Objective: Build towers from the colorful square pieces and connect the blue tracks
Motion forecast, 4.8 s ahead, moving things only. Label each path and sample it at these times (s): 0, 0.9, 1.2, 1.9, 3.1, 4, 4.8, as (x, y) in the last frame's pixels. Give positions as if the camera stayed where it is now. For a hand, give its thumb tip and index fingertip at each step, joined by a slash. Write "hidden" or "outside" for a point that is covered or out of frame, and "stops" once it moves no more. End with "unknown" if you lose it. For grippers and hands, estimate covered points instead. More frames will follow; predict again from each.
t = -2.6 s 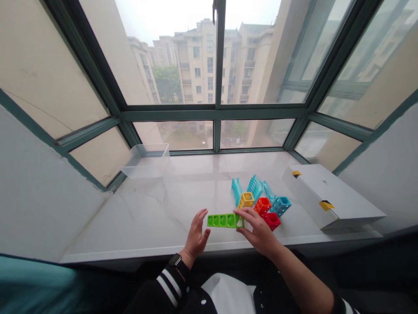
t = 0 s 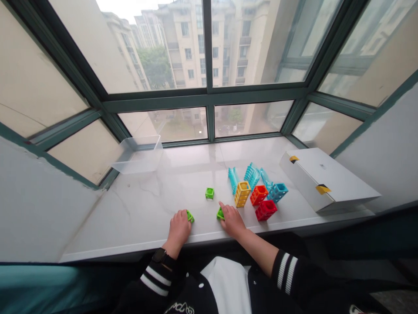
green cube block: (190, 216) (191, 207) (188, 202) stops
red cube block: hidden hidden hidden (216, 218) hidden (168, 214) (168, 214)
red cube block: (266, 210) (266, 210) (265, 210) (225, 215) (204, 210) stops
red cube block: hidden hidden hidden (234, 212) (219, 195) hidden hidden
yellow cube block: (240, 202) (240, 202) (240, 202) (240, 202) (240, 202) (216, 198) (197, 196)
yellow cube block: hidden hidden hidden hidden hidden (233, 190) (218, 198)
yellow cube block: (244, 188) (244, 188) (244, 188) (244, 188) (244, 188) (242, 186) (228, 197)
left hand: (187, 220)/(188, 213) (186, 213)/(187, 206) (185, 218)/(187, 206) (219, 223)/(218, 209) (174, 204)/(170, 201) (221, 206)/(217, 188) (197, 192)/(194, 186)
right hand: (223, 219)/(219, 203) (241, 215)/(236, 202) (265, 209)/(267, 197) (229, 222)/(232, 208) (217, 199)/(222, 194) (241, 193)/(237, 182) (229, 201)/(229, 194)

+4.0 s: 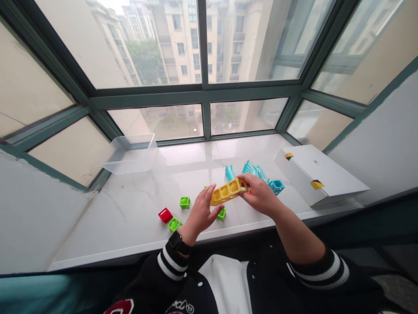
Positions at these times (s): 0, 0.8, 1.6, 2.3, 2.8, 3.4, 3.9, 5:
yellow cube block: (215, 197) (195, 195) stops
yellow cube block: (224, 193) hidden (200, 202) (176, 200) stops
yellow cube block: (232, 188) (219, 195) (203, 208) (186, 221) stops
yellow cube block: (240, 184) (226, 196) (210, 200) (211, 204) (211, 204) (211, 204) hidden (209, 205)
orange cube block: (259, 189) (259, 189) (259, 189) (254, 190) (251, 191) (218, 192) (193, 187) (186, 193)
orange cube block: (253, 197) (253, 197) (253, 197) (248, 199) (244, 201) (188, 199) (189, 212) (188, 210)
left hand: (220, 205)/(216, 187) (194, 191)/(190, 186) (196, 206)/(197, 196) (173, 205)/(173, 195) (180, 202)/(179, 193) (187, 205)/(186, 194) (187, 212)/(186, 210) (199, 204)/(202, 200)
right hand: (239, 191)/(235, 181) (227, 199)/(227, 192) (212, 205)/(211, 197) (242, 187)/(242, 178) (253, 194)/(248, 185) (220, 199)/(219, 189) (195, 191)/(193, 182) (213, 207)/(212, 196)

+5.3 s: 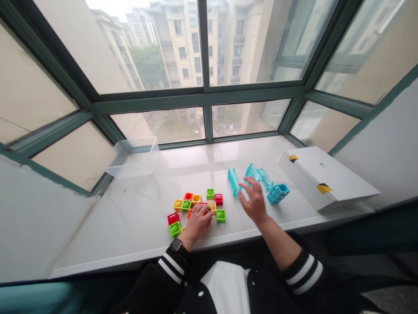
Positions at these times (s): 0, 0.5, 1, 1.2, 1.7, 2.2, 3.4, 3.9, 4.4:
green cube block: (210, 194) (210, 194) hidden hidden hidden (211, 194) (194, 200) (185, 202) (178, 203)
green cube block: (221, 215) (221, 215) (221, 215) (221, 215) (221, 215) (221, 215) (206, 217) (194, 222) (187, 224)
green cube block: (186, 206) (186, 206) (186, 206) (186, 206) (186, 206) hidden (173, 206) (158, 207) (156, 207)
green cube block: (175, 229) (175, 229) hidden hidden hidden hidden hidden (143, 224) (139, 223)
red cube block: (173, 219) (173, 219) (173, 219) (173, 219) (173, 219) (173, 219) hidden (138, 216) (137, 214)
red cube block: (204, 209) (204, 208) (204, 208) (204, 208) (204, 208) (204, 208) (190, 210) (176, 214) (160, 218)
yellow cube block: (178, 205) (178, 205) (178, 205) (178, 205) (178, 205) (178, 205) hidden (150, 208) (147, 207)
yellow cube block: (189, 231) (189, 231) (189, 231) (189, 231) (189, 231) hidden (169, 229) (153, 228) (150, 228)
yellow cube block: (212, 206) (212, 206) (212, 206) (212, 206) (212, 206) (212, 206) (198, 208) (185, 212) hidden
orange cube block: (189, 197) (189, 197) (189, 197) (189, 197) (189, 197) hidden (177, 198) (167, 197) (163, 198)
orange cube block: (191, 214) (194, 214) (194, 214) (194, 214) (194, 214) hidden (180, 216) hidden hidden
orange cube block: hidden hidden (203, 219) (203, 219) (203, 219) (203, 219) (203, 219) (182, 225) (162, 231)
blue cube block: (282, 190) (265, 198) (212, 191) (202, 188) (199, 189) (177, 192) (177, 192) (177, 192) (174, 194)
blue cube block: (278, 194) (257, 201) hidden hidden hidden (198, 197) (182, 205) (168, 204) (163, 206)
blue cube block: (273, 198) (248, 205) (188, 203) (186, 208) (186, 211) hidden hidden (153, 216) (149, 216)
left hand: (211, 217)/(216, 216) (222, 217)/(222, 204) (190, 205)/(188, 195) (188, 210)/(185, 200) (187, 213)/(187, 208) (198, 201)/(197, 194) (170, 207)/(171, 205) (185, 214)/(184, 206) (190, 223)/(189, 210)
right hand: (241, 193)/(239, 185) (260, 197)/(260, 192) (211, 191)/(211, 186) (202, 188)/(202, 184) (200, 190)/(201, 186) (210, 199)/(210, 191) (197, 207)/(194, 198) (189, 203)/(187, 195) (239, 177)/(237, 172)

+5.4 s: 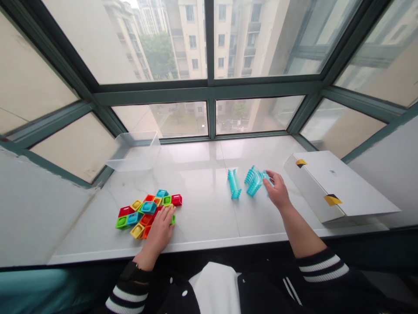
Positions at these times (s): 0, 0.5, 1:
curved translucent blue track: (253, 181) (249, 184) (245, 187)
left hand: (172, 222)/(176, 208) (236, 179)/(223, 177) (239, 190)/(232, 184)

